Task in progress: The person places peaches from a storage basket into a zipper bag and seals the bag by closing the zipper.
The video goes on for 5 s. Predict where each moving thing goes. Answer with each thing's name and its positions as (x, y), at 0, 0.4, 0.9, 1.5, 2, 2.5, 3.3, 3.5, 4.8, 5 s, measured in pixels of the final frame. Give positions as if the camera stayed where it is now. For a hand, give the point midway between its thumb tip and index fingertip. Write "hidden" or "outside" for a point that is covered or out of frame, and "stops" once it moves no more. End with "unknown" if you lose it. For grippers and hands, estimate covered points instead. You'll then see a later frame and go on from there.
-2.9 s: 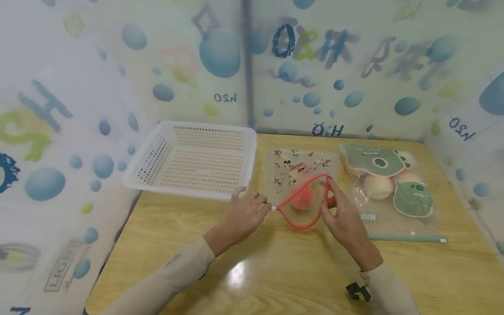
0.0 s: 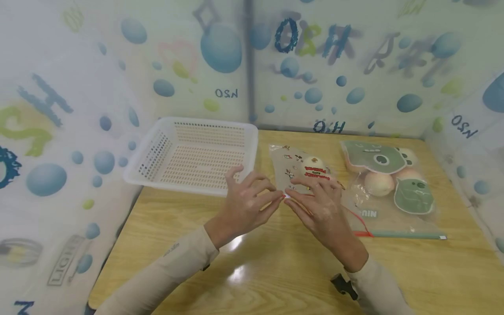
clear Mickey Mouse bag with red zipper: (312, 182) (310, 181) (309, 182) (308, 182) (308, 181) (307, 181) (304, 180) stops
left hand: (276, 196) (274, 198) (272, 199) (266, 199) (264, 200) (275, 198) (268, 198) (267, 198) (259, 198) (259, 198)
right hand: (281, 198) (280, 199) (283, 202) (290, 202) (293, 203) (291, 201) (287, 203) (289, 203) (294, 205) (295, 205)

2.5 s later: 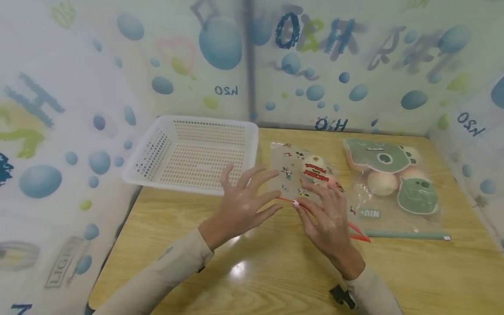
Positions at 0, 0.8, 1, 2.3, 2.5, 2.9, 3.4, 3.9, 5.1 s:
left hand: (276, 200) (269, 199) (268, 199) (260, 199) (259, 199) (258, 201) stops
right hand: (292, 202) (288, 205) (290, 204) (295, 206) (296, 207) (298, 208) (300, 207) (303, 208) (311, 208)

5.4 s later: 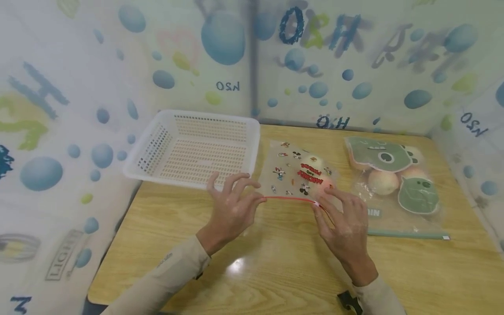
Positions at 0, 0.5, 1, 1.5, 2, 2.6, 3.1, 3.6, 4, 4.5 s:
left hand: (257, 198) (257, 198) (256, 195) (254, 195) (252, 194) (251, 195) (251, 198) (251, 198) (250, 199) (247, 198)
right hand: (313, 202) (310, 206) (312, 207) (314, 208) (318, 208) (323, 209) (329, 209) (334, 211) (338, 213) (349, 216)

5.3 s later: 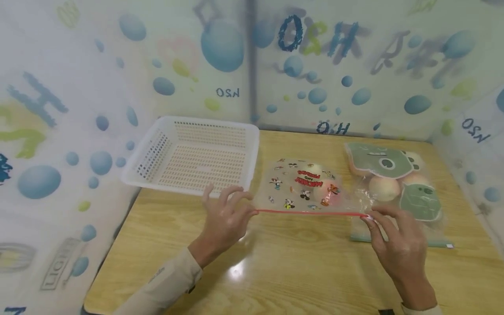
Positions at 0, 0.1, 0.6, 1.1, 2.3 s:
clear Mickey Mouse bag with red zipper: (308, 187) (308, 191) (303, 212) (300, 210) (301, 177)
left hand: (249, 211) (249, 218) (267, 254) (268, 252) (259, 247)
right hand: (362, 217) (358, 224) (327, 229) (309, 218) (307, 184)

